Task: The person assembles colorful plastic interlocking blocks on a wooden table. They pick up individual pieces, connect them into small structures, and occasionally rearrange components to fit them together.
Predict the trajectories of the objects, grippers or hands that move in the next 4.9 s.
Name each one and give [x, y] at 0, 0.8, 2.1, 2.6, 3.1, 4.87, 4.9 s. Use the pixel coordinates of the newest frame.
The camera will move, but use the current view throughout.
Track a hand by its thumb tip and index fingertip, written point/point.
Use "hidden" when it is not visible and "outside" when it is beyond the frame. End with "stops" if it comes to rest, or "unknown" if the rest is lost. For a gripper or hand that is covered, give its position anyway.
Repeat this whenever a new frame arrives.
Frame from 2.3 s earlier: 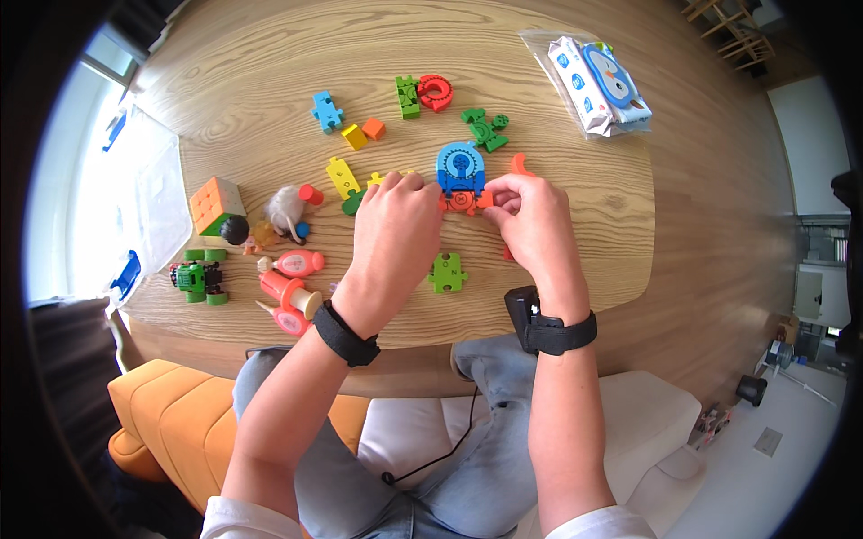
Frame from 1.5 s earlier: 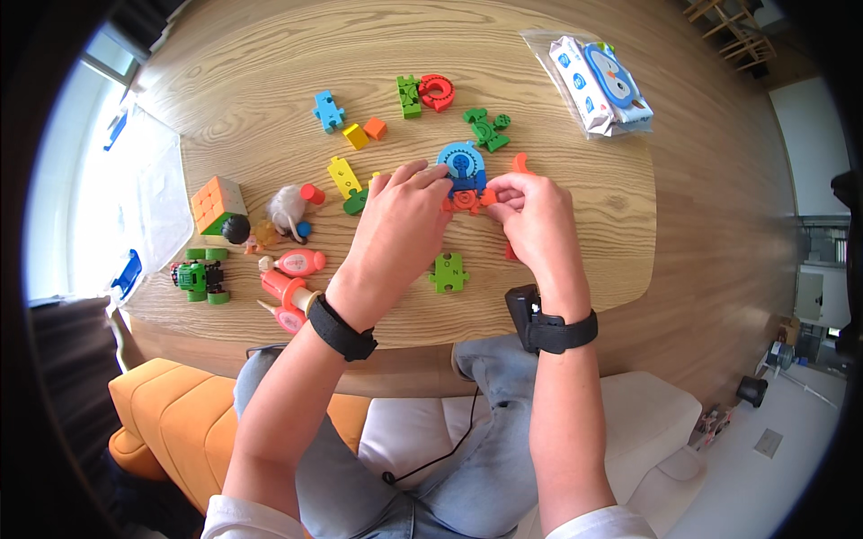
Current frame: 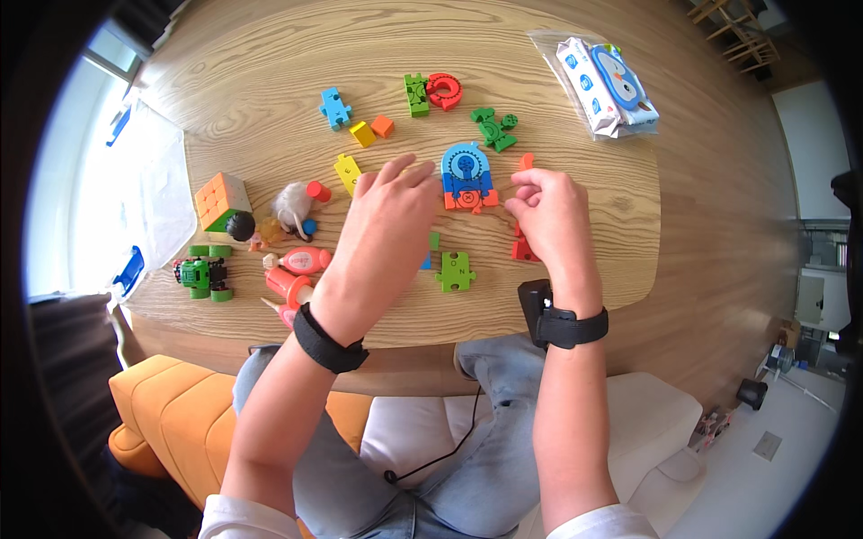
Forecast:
dark green puzzle piece: [495, 129] [495, 129] [496, 129] [484, 132] [430, 146] [448, 170] [448, 169]
curved orange puzzle piece: [526, 163] [537, 177] hidden hidden hidden hidden hidden
left hand: [422, 216]/[437, 188] [363, 198]/[369, 166] [371, 205]/[381, 174] [391, 184]/[393, 149] [428, 173]/[409, 137] [417, 170]/[430, 153] [417, 171]/[431, 153]
right hand: [510, 203]/[516, 180] [531, 195]/[549, 173] [510, 149]/[522, 131] [494, 163]/[509, 140] [432, 189]/[461, 144] [476, 170]/[474, 140] [477, 169]/[476, 138]

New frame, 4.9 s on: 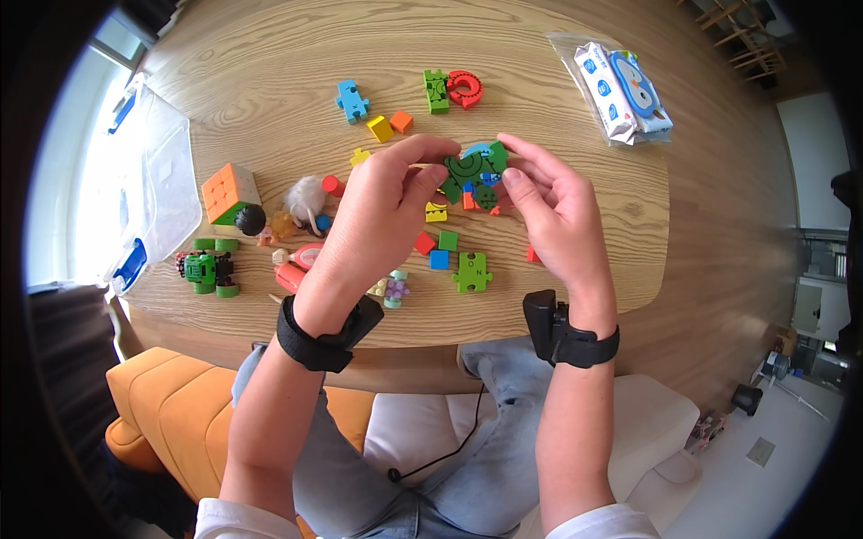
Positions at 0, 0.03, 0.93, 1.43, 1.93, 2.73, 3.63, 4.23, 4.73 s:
dark green puzzle piece: [472, 171] [472, 170] [475, 198] [382, 148] [344, 149] [367, 163] [398, 181] stops
red ring puzzle piece: [464, 89] [464, 89] [464, 89] [464, 89] [466, 87] [482, 118] [404, 134] [403, 138] [394, 144]
left hand: [438, 169]/[451, 152] [439, 170]/[451, 152] [458, 199]/[453, 181] [361, 155]/[354, 144] [316, 158]/[321, 148] [335, 165]/[340, 158] [364, 174]/[372, 166] [372, 166]/[386, 155] [377, 164]/[383, 149]
right hand: [499, 172]/[496, 141] [500, 172]/[498, 140] [495, 185]/[482, 162] [481, 146]/[480, 128] [456, 130]/[441, 101] [485, 135]/[500, 122] [419, 162]/[425, 111] [422, 166]/[416, 138] [424, 157]/[415, 139]

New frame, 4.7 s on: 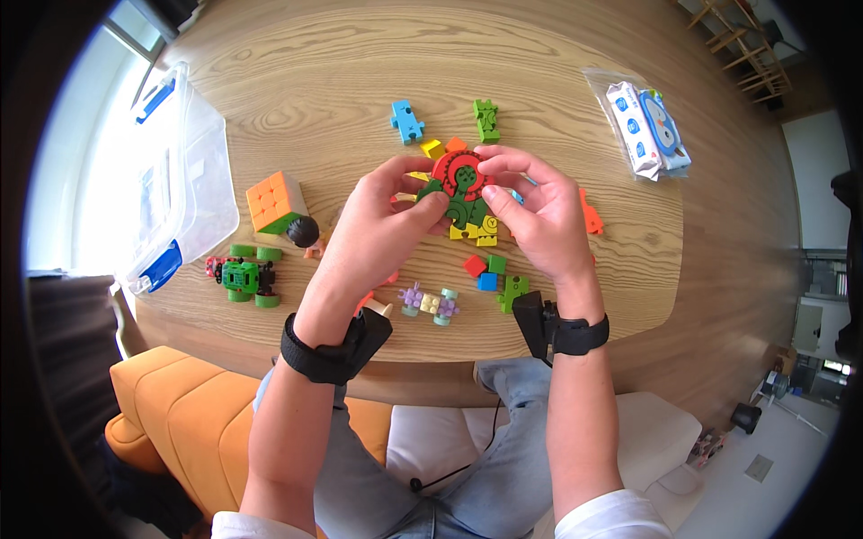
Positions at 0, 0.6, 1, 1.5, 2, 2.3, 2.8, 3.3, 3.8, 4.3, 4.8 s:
dark green puzzle piece: [460, 202] [468, 209] [461, 213] [472, 211] [471, 210] [470, 211] [461, 210] [462, 211] [459, 216] [471, 222] [471, 222]
red ring puzzle piece: [461, 172] [467, 180] [459, 186] stops
long light green puzzle piece: [485, 120] [485, 120] [485, 120] [485, 120] [485, 120] [485, 120] [485, 120] [528, 138] [536, 154] [530, 178] [509, 198]
left hand: [442, 189]/[441, 173] [444, 193]/[445, 166] [432, 206]/[432, 180] [449, 243]/[449, 192] [440, 250]/[454, 204] [436, 248]/[454, 202] [434, 252]/[450, 211] [436, 247]/[447, 209] [430, 242]/[445, 213] [449, 228]/[461, 197] [493, 228]/[484, 185]
right hand: [485, 186]/[478, 169] [481, 197]/[476, 170] [457, 237]/[463, 179] [474, 235]/[473, 181] [480, 232]/[471, 178] [486, 197]/[483, 159] [479, 166]/[485, 143] [531, 154]/[537, 130] [533, 160]/[542, 136] [539, 177]/[535, 138] [523, 197]/[518, 169]

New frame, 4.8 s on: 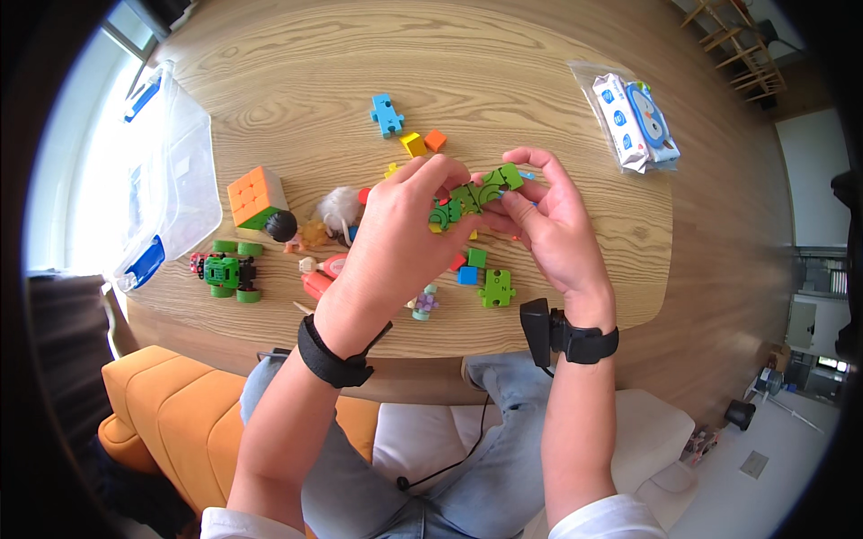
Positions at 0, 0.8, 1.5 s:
long light green puzzle piece: [485, 189] [460, 196] [434, 224]
left hand: [471, 221]/[461, 176] [425, 204]/[433, 180] [396, 219]/[391, 205]
right hand: [503, 189]/[498, 160] [485, 200]/[477, 188] [460, 225]/[466, 216]

